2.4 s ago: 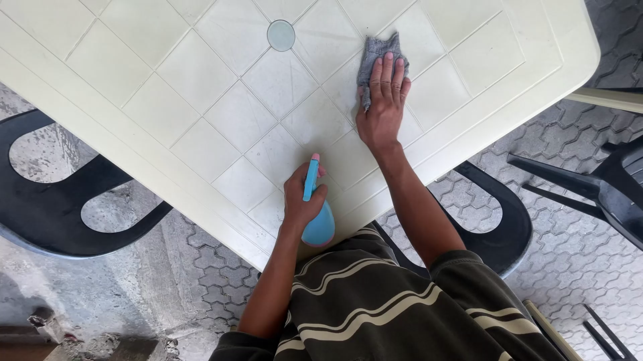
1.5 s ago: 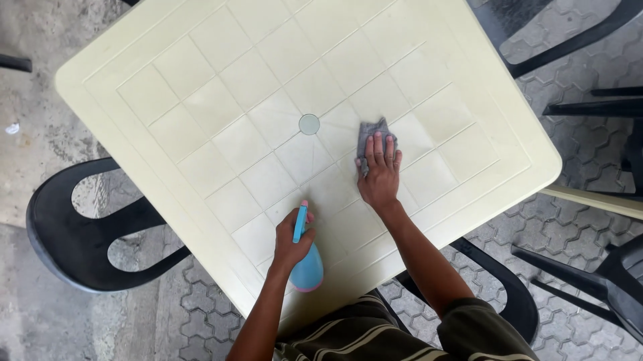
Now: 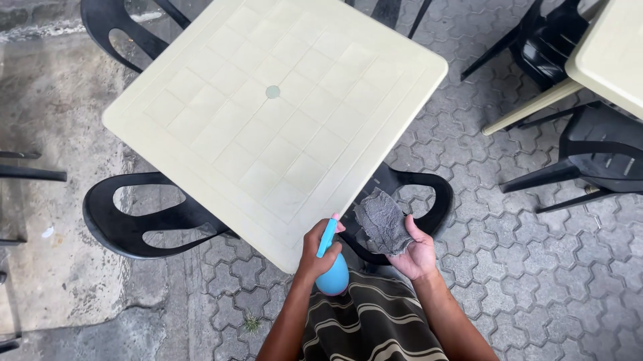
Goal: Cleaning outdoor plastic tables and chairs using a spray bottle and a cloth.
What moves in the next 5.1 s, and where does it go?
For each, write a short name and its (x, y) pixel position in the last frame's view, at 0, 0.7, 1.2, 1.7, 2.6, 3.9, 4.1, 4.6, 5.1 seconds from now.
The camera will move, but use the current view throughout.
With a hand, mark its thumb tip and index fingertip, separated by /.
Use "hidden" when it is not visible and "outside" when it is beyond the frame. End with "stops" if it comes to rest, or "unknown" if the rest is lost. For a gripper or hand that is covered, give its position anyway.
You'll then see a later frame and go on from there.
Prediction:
blue spray bottle with pink nozzle: (331, 263) (566, 267) (589, 181) (556, 104) (493, 63) (455, 80) (463, 80) (470, 77) (461, 58)
gray cleaning cloth: (383, 222) (619, 246) (607, 156) (556, 72) (453, 33) (420, 70) (378, 70) (380, 96) (388, 34)
left hand: (336, 245)/(341, 228) (572, 251)/(576, 237) (588, 163)/(586, 148) (539, 88)/(529, 79) (472, 62)/(465, 62) (451, 88)/(436, 93) (458, 85)/(444, 89) (464, 79)/(447, 82) (450, 60)/(434, 61)
right hand: (412, 214)/(383, 206) outside/(618, 232) (621, 162)/(603, 149) (562, 76)/(549, 68) (459, 34)/(446, 33) (439, 63)/(422, 73) (398, 82)/(376, 79) (399, 104)/(379, 102) (401, 47)/(383, 40)

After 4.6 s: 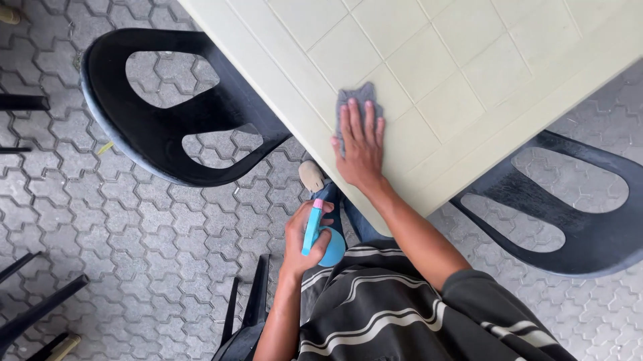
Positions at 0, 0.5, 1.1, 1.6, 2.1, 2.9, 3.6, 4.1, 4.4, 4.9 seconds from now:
blue spray bottle with pink nozzle: (323, 239) (360, 237) (440, 206) (478, 184) (466, 155) (526, 126) (508, 113) (540, 71) (541, 81) (469, 135)
gray cleaning cloth: (357, 112) (456, 156) (511, 98) (515, 97) (420, 89) (566, 39) (509, 57) (560, 35) outside outside
left hand: (325, 231)/(329, 208) (365, 221)/(374, 200) (442, 188)/(448, 170) (473, 163)/(472, 142) (459, 138)/(460, 115) (528, 108)/(530, 95) (498, 93)/(500, 78) (533, 52)/(535, 31) (535, 61)/(536, 33) (450, 121)/(446, 96)
right hand: (337, 141)/(346, 108) (428, 171)/(450, 147) (475, 119)/(503, 89) (487, 134)/(499, 98) (421, 131)/(412, 94) (531, 57)/(557, 29) (508, 89)/(505, 52) (545, 65)/(555, 34) outside (521, 29)/outside

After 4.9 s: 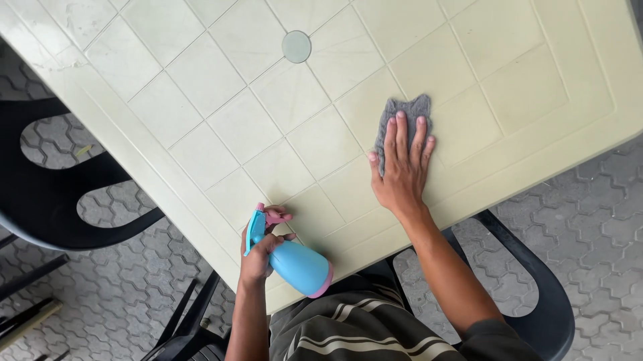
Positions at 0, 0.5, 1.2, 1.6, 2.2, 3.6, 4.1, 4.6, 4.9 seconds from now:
blue spray bottle with pink nozzle: (290, 260) (220, 282) (160, 294) (155, 310) outside outside outside outside outside
gray cleaning cloth: (403, 126) (236, 187) (184, 229) (156, 213) outside outside outside outside outside
left hand: (275, 242)/(279, 216) (210, 267)/(208, 241) (158, 280)/(154, 261) (152, 292)/(147, 276) outside outside outside outside outside
right hand: (370, 155)/(386, 120) (237, 225)/(222, 193) (199, 260)/(175, 239) (166, 245)/(145, 221) outside outside outside outside outside

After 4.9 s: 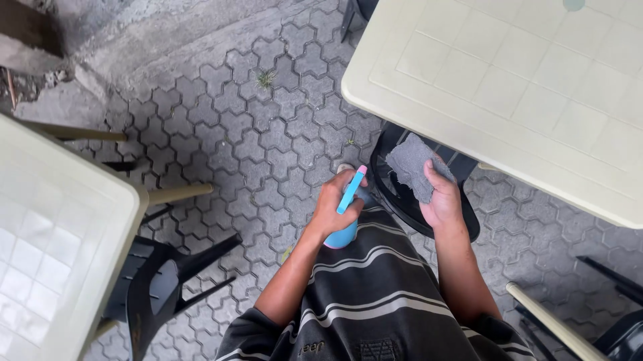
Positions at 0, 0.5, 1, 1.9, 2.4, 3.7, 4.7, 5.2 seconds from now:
blue spray bottle with pink nozzle: (345, 219) (346, 132) (327, 47) (342, 12) (381, 11) (448, 13) outside outside
gray cleaning cloth: (416, 166) (432, 103) (387, 37) (453, 60) (479, 57) (471, 64) (395, 8) outside
left hand: (357, 201)/(363, 182) (365, 115)/(371, 103) (339, 41)/(349, 29) (359, 12)/(371, 5) (400, 13)/outside (464, 15)/(478, 12) outside outside
right hand: (428, 160)/(418, 146) (429, 101)/(437, 96) (361, 51)/(383, 35) (430, 52)/(457, 55) (453, 53)/(478, 51) (491, 68)/(473, 63) (396, 2)/(400, 14) outside

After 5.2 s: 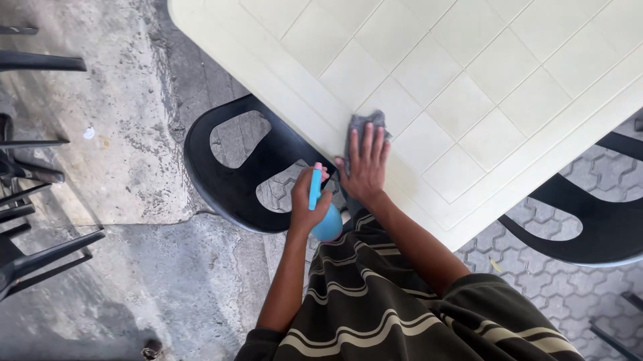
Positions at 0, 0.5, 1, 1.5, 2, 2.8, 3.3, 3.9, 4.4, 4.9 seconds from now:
blue spray bottle with pink nozzle: (323, 212) (292, 143) (302, 121) (356, 77) (348, 87) (151, 207) (151, 255) (44, 190) (53, 117) (100, 32)
gray cleaning cloth: (366, 134) (352, 122) (350, 69) (392, 52) outside (248, 186) (234, 226) (111, 147) (169, 104) (260, 68)
left hand: (328, 192)/(327, 175) (294, 124)/(292, 106) (313, 105)/(320, 87) (369, 61)/(389, 27) (357, 67)/(367, 19) (151, 186)/(157, 164) (155, 237)/(165, 218) (57, 168)/(65, 152) (84, 100)/(93, 85) (143, 31)/(150, 27)
right hand: (338, 158)/(355, 129) (344, 151)/(350, 123) (333, 101)/(339, 71) (373, 86)/(381, 52) (383, 22)/outside (274, 177)/(253, 167) (264, 233)/(241, 207) (129, 136)/(114, 124) (175, 103)/(177, 90) (248, 58)/(281, 70)

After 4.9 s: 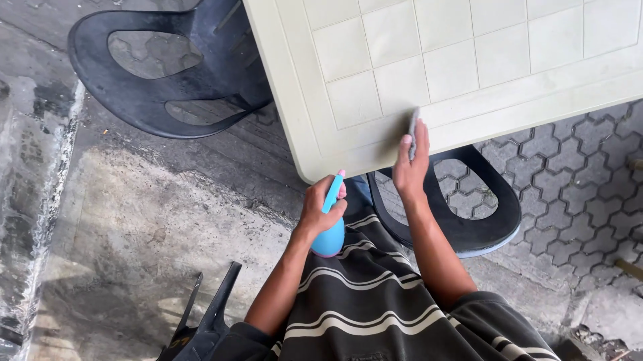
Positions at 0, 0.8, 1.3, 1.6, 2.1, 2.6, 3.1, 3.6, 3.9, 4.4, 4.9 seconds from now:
blue spray bottle with pink nozzle: (329, 226) (309, 169) (299, 149) (280, 111) (269, 75) (303, 143) (247, 174) outside outside outside outside
gray cleaning cloth: (414, 134) (366, 101) (405, 79) (329, 107) (316, 49) (401, 150) (326, 162) (42, 32) outside outside outside
left hand: (342, 198)/(342, 192) (318, 152)/(321, 140) (310, 127)/(313, 114) (295, 91)/(300, 78) (289, 55)/(297, 43) (322, 124)/(338, 114) (265, 153)/(281, 143) outside outside outside outside
right hand: (407, 137)/(420, 120) (336, 120)/(352, 93) (369, 86)/(398, 65) (314, 129)/(318, 101) (291, 85)/(297, 46) (436, 162)/(414, 137) (350, 174)/(342, 139) (57, 29)/(54, 2) outside outside outside

